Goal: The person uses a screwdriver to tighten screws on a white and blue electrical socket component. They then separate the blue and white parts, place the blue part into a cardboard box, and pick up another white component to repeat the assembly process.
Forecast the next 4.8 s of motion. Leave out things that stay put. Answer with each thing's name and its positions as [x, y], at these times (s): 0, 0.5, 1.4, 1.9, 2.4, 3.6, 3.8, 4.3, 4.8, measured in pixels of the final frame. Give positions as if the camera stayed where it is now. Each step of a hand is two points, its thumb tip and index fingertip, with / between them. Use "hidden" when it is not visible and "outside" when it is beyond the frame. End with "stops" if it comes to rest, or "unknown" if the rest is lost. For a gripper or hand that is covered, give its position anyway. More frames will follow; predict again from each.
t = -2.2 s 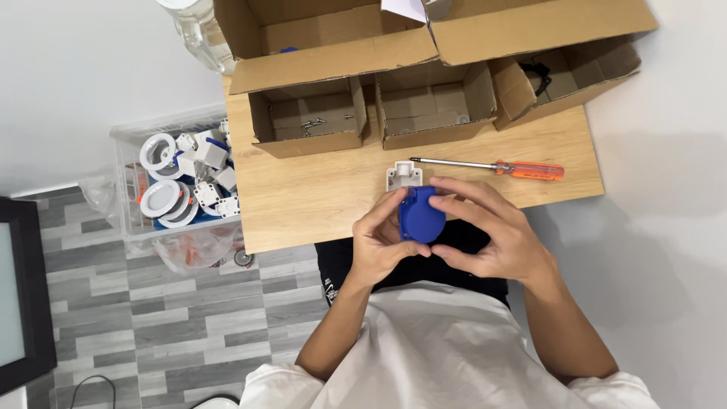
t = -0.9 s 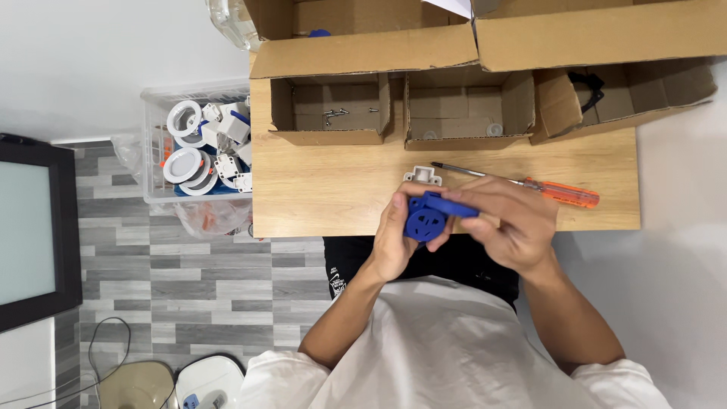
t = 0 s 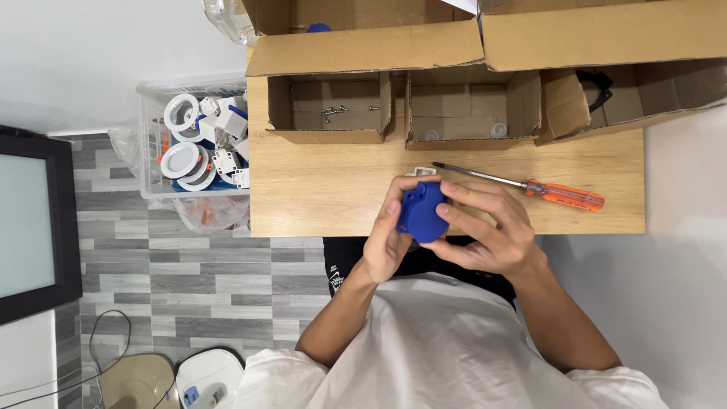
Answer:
blue socket part with flip lid: [424, 212] [430, 215] [434, 210] [436, 214] [443, 213] [436, 212] [434, 213] [437, 212] [427, 207]
left hand: [388, 200]/[435, 176] [451, 243]/[428, 171] [431, 229]/[420, 181] [421, 227]/[419, 179] [435, 232]/[438, 205] [434, 232]/[434, 212] [440, 250]/[420, 179] [439, 229]/[436, 205] [428, 226]/[423, 182]
right hand: [430, 238]/[439, 207] [468, 223]/[464, 182] [465, 225]/[462, 183] [449, 230]/[460, 206] [477, 223]/[466, 180] [458, 224]/[460, 190] [450, 231]/[458, 197] [454, 226]/[454, 186] [443, 226]/[447, 221]

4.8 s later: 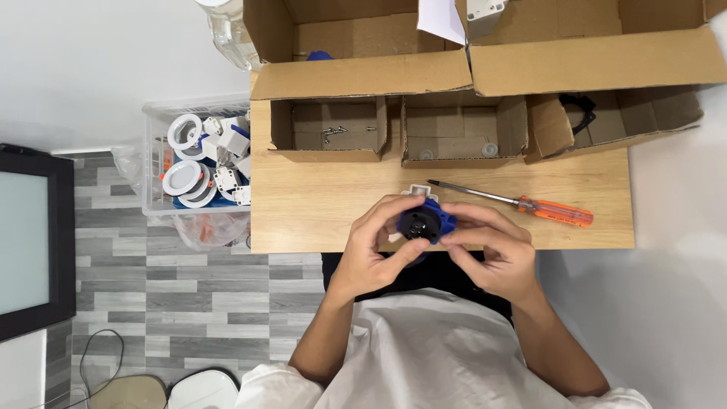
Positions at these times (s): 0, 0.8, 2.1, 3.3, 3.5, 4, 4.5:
blue socket part with flip lid: [424, 223] [329, 30] [402, 41] stops
white socket housing: [419, 192] [420, 212] [435, 224] [433, 212] [448, 216] [448, 230] [445, 233]
left hand: [425, 242]/[420, 199] [334, 32]/[317, 13] [443, 259]/[422, 198] [424, 238]/[431, 213] [426, 236]/[448, 231] [428, 264]/[426, 203] [434, 266]/[428, 207]
right hand: [440, 242]/[443, 237] [424, 236]/[428, 210] [454, 234]/[454, 191] [447, 250]/[458, 211] [432, 262]/[473, 193] [430, 262]/[471, 215] [428, 258]/[465, 223]

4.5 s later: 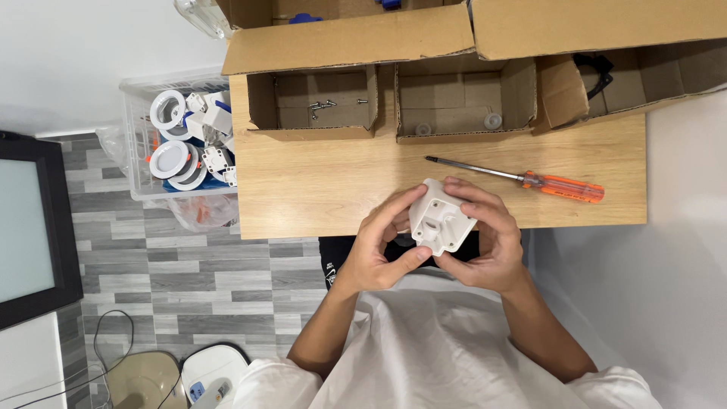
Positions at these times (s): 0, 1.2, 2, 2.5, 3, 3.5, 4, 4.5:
white socket housing: [442, 218] [439, 213] [438, 202] [443, 201] [444, 201] [441, 200] stops
left hand: [431, 251]/[424, 188] [426, 238]/[422, 196] [437, 233]/[435, 198] [445, 231]/[444, 197] [446, 231]/[445, 196] [444, 230]/[442, 195] stops
right hand: [424, 242]/[465, 205] [446, 258]/[453, 180] [428, 220]/[438, 174] [433, 219]/[448, 182] [431, 219]/[448, 181] [432, 217]/[446, 181] stops

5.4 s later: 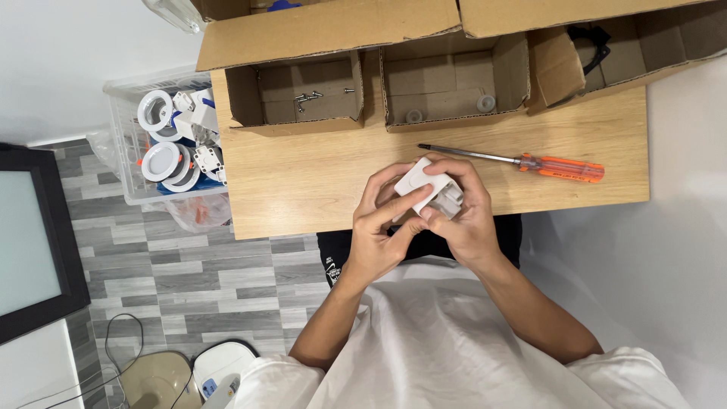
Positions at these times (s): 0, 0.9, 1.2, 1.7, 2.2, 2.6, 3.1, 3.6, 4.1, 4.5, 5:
white socket housing: [429, 190] [431, 196] [428, 199] [430, 200] [431, 204] [432, 204] [429, 204] [416, 199] [419, 201] [429, 195] [420, 205]
left hand: [432, 219]/[428, 184] [432, 225]/[424, 185] [423, 226]/[414, 185] [436, 230]/[423, 198] [441, 235]/[429, 205] [442, 235]/[430, 204] [421, 230]/[409, 195] [404, 222]/[389, 190] [408, 228]/[392, 198] [400, 219]/[398, 187] [403, 215]/[401, 182]
right hand: [421, 208]/[433, 171] [428, 212]/[427, 163] [443, 210]/[430, 162] [444, 195]/[426, 172] [449, 202]/[433, 189] [447, 203]/[433, 190] [471, 202]/[446, 179] [465, 202]/[457, 182] [442, 214]/[441, 176] [429, 227]/[452, 183] [414, 240]/[439, 197]

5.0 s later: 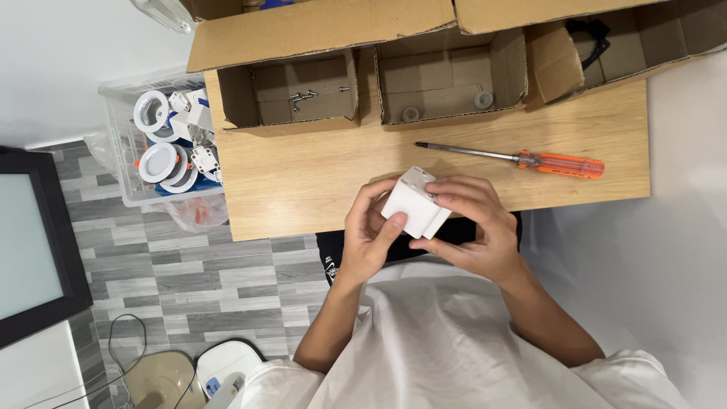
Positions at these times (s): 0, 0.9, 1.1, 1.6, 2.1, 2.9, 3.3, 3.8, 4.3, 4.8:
white socket housing: [417, 203] [432, 211] [431, 207] [414, 205] [427, 208] [421, 209] outside hidden hidden hidden
left hand: [400, 213]/[398, 180] [432, 252]/[397, 183] [416, 243]/[402, 175] [424, 234]/[388, 176] [425, 237]/[408, 194] [417, 232]/[389, 182] [388, 211]/[380, 188] [388, 219]/[383, 197] [294, 218]/[289, 206] [144, 111]/[133, 105]
right hand: [411, 238]/[436, 195] [439, 229]/[441, 175] [428, 239]/[453, 188] [428, 245]/[452, 183] [420, 238]/[437, 176] [411, 239]/[410, 185] outside outside unknown

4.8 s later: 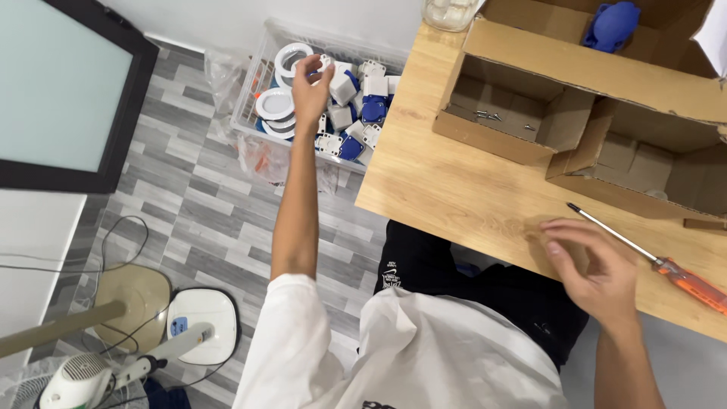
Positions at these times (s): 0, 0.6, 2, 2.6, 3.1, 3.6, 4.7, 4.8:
assembled white and blue socket: [343, 86] [341, 80] [557, 241] [555, 248] stops
left hand: [332, 65]/[322, 56] [343, 106]/[345, 88] [554, 265]/[578, 228] [585, 258]/[598, 247] [589, 268]/[603, 232] [584, 269]/[574, 243] [592, 268]/[590, 242] [595, 271]/[602, 245]
right hand: [549, 243]/[548, 235] [535, 255]/[530, 251] [555, 276]/[593, 235] [547, 266]/[573, 228] stops

